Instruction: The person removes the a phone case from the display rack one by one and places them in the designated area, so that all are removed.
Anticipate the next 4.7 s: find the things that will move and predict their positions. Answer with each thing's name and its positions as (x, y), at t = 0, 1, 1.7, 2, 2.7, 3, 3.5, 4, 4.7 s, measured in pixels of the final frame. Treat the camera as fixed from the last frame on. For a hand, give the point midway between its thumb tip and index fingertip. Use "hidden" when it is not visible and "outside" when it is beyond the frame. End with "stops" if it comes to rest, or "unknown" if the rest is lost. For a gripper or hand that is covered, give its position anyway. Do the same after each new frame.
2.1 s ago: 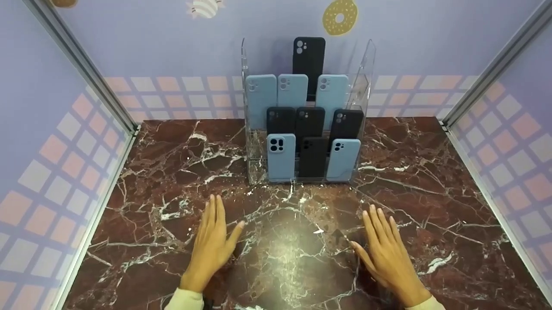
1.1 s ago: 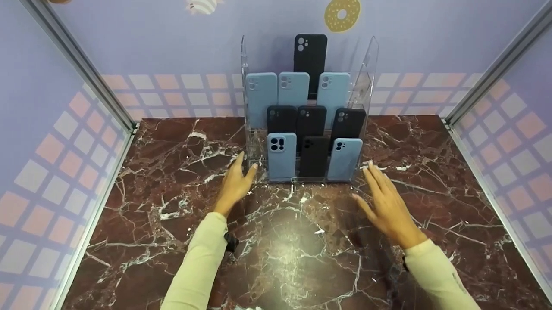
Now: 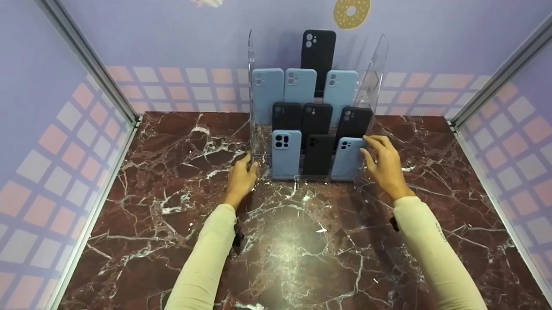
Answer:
light blue phone case with small camera cutout: (348, 158) (348, 162) (346, 153) (324, 169) (287, 201) (280, 205) (271, 209) stops
right hand: (360, 139) (364, 143) (364, 136) (339, 151) (299, 175) (290, 178) (278, 181) stops

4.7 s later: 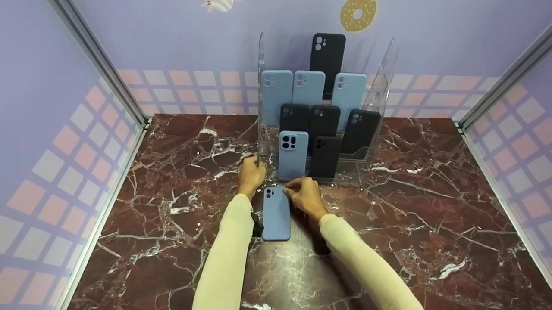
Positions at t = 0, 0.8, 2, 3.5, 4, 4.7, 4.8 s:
black phone case: (325, 158) (325, 158) (325, 157) (333, 150) (327, 166) (312, 204) (311, 207)
right hand: (282, 184) (284, 184) (335, 137) (347, 131) (345, 145) (323, 177) (321, 179)

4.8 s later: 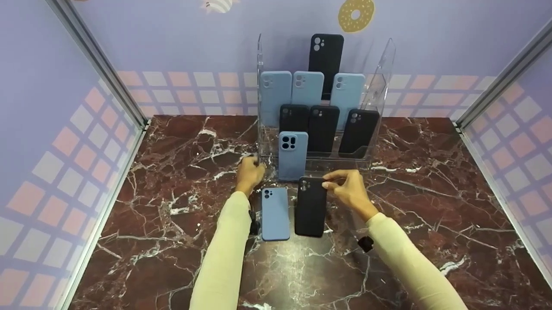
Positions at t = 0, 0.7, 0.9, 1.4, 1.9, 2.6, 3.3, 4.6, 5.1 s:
black phone case: (310, 207) (305, 213) stops
light blue phone case with large camera cutout: (292, 156) (292, 156) (292, 156) (292, 156) (292, 156) (292, 156) (292, 156) (293, 156) (305, 153)
right hand: (320, 178) (312, 183) (311, 185) (308, 185) (308, 185) (310, 163) (303, 133) (304, 131) (319, 130)

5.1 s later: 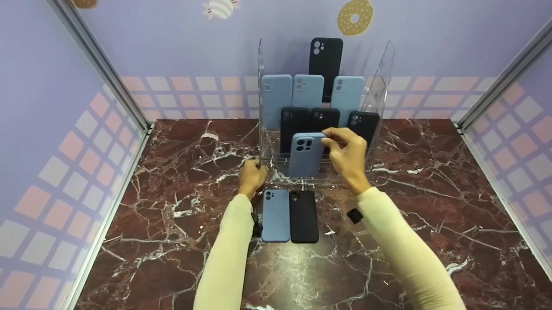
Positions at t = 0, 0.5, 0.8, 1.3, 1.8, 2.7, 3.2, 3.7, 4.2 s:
light blue phone case with small camera cutout: (276, 215) (276, 215) (276, 215) (276, 215) (276, 215) (268, 215) stops
black phone case: (304, 216) (304, 216) (304, 216) (304, 216) (304, 216) (295, 215) (290, 215) stops
light blue phone case with large camera cutout: (306, 155) (332, 174) (338, 191) (337, 211) (334, 217) (323, 215) (318, 214) stops
right hand: (319, 132) (346, 149) (350, 163) (347, 180) (341, 185) (328, 183) (323, 182) (322, 183) (336, 160)

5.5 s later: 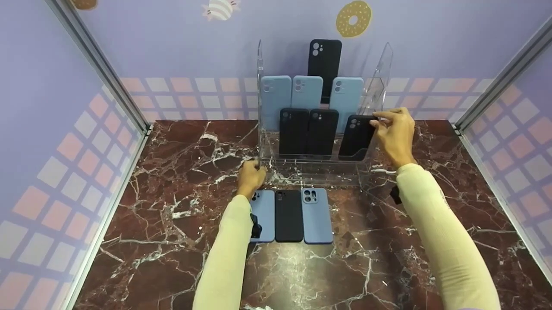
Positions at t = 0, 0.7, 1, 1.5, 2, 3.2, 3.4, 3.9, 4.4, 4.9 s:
black phone case: (358, 137) (359, 135) (362, 130) (366, 133) (364, 161) (352, 209) (350, 213) (348, 214) stops
right hand: (370, 114) (372, 113) (380, 109) (387, 110) (380, 135) (359, 179) (357, 182) (351, 183) (347, 183) (346, 184)

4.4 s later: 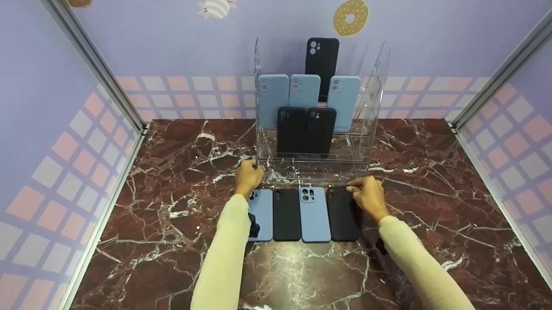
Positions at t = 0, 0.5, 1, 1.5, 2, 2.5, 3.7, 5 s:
black phone case: (320, 131) (320, 131) (320, 131) (320, 131) (320, 131) (321, 132) (341, 123) (381, 180)
right hand: (345, 182) (343, 182) (343, 176) (337, 138) (329, 112) (329, 111) (358, 105) (393, 156)

